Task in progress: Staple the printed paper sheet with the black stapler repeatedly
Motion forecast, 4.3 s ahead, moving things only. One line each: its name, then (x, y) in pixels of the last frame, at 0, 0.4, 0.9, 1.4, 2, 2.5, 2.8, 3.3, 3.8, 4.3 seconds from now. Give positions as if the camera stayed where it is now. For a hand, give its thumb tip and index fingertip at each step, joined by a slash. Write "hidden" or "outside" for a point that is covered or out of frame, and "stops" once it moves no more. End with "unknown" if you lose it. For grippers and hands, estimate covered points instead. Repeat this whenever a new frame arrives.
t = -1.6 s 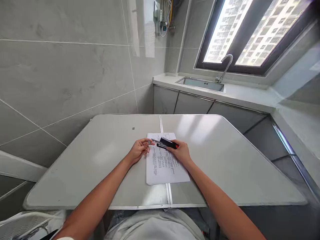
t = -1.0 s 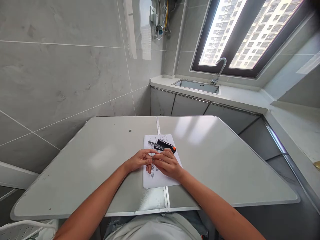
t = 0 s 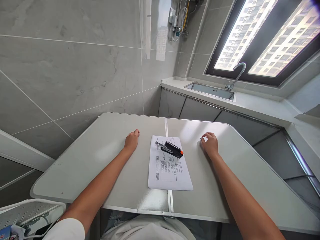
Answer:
black stapler: (173, 150) (172, 149) (172, 148) (171, 151) (173, 150) (177, 151) (170, 158) (179, 146) (188, 149) (186, 153)
left hand: (137, 134)/(140, 134) (154, 140)/(156, 142) (157, 145)/(157, 143) (160, 150)/(160, 148) (161, 150)/(161, 146) (160, 153)/(161, 152) (165, 165)/(162, 152) (165, 153)/(164, 150) (167, 160)/(168, 148) (162, 157)/(165, 148)
right hand: (202, 137)/(202, 137) (177, 143)/(177, 144) (172, 150)/(171, 144) (173, 153)/(171, 147) (174, 152)/(173, 146) (176, 153)/(175, 146) (169, 161)/(167, 155) (179, 147)/(178, 142) (188, 150)/(186, 145) (184, 155)/(181, 149)

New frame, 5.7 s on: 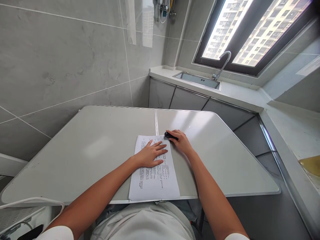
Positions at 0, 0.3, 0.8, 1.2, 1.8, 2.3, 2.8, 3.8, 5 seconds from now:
black stapler: (171, 136) (170, 136) (168, 136) (167, 136) (167, 137) (169, 135) (175, 131) (183, 148) (190, 150)
printed paper sheet: (154, 167) (153, 167) (154, 168) (154, 168) (154, 168) (154, 168) (154, 168) (184, 160) (190, 160)
left hand: (163, 162)/(170, 152) (163, 155)/(165, 142) (164, 156)/(165, 142) unknown
right hand: (171, 137)/(166, 131) (170, 135)/(165, 130) (169, 136)/(165, 132) (168, 136)/(164, 132) (169, 137)/(163, 134) (172, 138)/(166, 131) (175, 133)/(179, 135) (183, 152)/(189, 153) (199, 144)/(202, 150)

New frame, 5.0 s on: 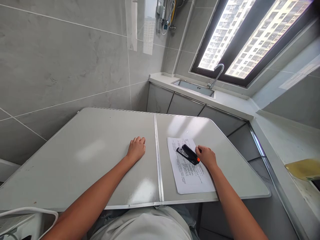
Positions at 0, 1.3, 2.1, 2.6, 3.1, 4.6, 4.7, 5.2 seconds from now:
black stapler: (189, 155) (171, 157) (165, 155) (137, 153) (131, 152) stops
printed paper sheet: (189, 165) (172, 168) (165, 166) (134, 164) (128, 163) stops
left hand: (141, 145)/(144, 145) (144, 139)/(145, 139) (150, 146)/(149, 138) (124, 146)/(122, 139) (113, 131)/(109, 132) (93, 124)/(99, 128) (93, 124)/(97, 132) (98, 124)/(98, 122)
right hand: (197, 149)/(200, 155) (161, 145)/(157, 139) (183, 134)/(182, 131) (187, 133)/(184, 132) (143, 123)/(141, 119) (178, 139)/(176, 140) stops

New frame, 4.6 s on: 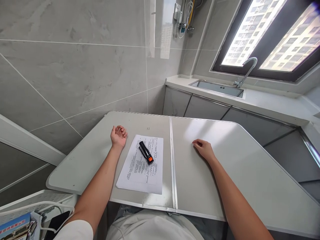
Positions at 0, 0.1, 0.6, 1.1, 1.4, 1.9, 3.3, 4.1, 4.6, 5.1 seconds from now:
black stapler: (146, 153) (146, 153) (146, 153) (146, 153) (146, 153) (146, 153) (151, 160) (148, 159) (148, 159) (152, 154)
printed paper sheet: (143, 163) (143, 163) (143, 163) (143, 163) (143, 163) (143, 163) (151, 173) (148, 172) (148, 172) (151, 164)
left hand: (116, 125)/(120, 129) (116, 125)/(119, 132) (120, 125)/(119, 123) (118, 125)/(119, 129) (119, 126)/(119, 129) (119, 126)/(119, 130) (148, 141)/(149, 139) (147, 142)/(148, 137) (148, 140)/(145, 145) (145, 134)/(146, 133)
right hand: (196, 144)/(193, 144) (195, 144)/(192, 144) (195, 144)/(193, 144) (195, 144)/(192, 145) (195, 144)/(192, 145) (194, 144)/(192, 145) (156, 170)/(152, 161) (150, 165)/(151, 161) (157, 147)/(159, 143) (164, 146)/(164, 147)

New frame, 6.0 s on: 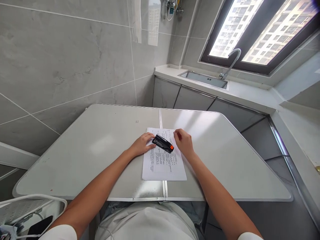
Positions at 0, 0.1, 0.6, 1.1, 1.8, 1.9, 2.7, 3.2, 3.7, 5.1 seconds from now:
black stapler: (163, 143) (163, 143) (163, 142) (163, 142) (163, 142) (163, 142) (166, 141) (163, 141) (163, 141) (168, 139)
left hand: (155, 145)/(156, 139) (155, 145)/(157, 140) (155, 146)/(157, 141) (154, 147)/(155, 143) (155, 148)/(154, 142) (155, 148)/(154, 142) (155, 148)/(155, 138) (151, 137)/(154, 135) stops
right hand: (174, 134)/(173, 134) (165, 144)/(166, 140) (166, 144)/(164, 138) (177, 137)/(174, 143) (174, 138)/(182, 144) (174, 139)/(181, 144) (166, 144)/(166, 139) (167, 146)/(160, 146) (166, 147)/(159, 147) (168, 141)/(170, 136)

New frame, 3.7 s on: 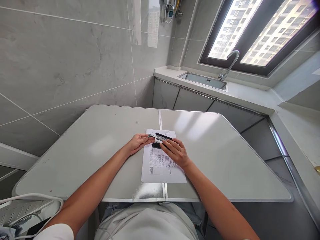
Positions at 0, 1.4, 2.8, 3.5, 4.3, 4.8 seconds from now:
left hand: (150, 138)/(152, 137) (149, 136)/(151, 138) (155, 154)/(159, 154) (139, 132)/(138, 125) (139, 131)/(139, 124) (140, 133)/(143, 133)
right hand: (165, 147)/(159, 147) (167, 142)/(169, 136) (157, 158)/(152, 159) (187, 134)/(186, 136) (190, 131)/(188, 131) (189, 131)/(187, 132)

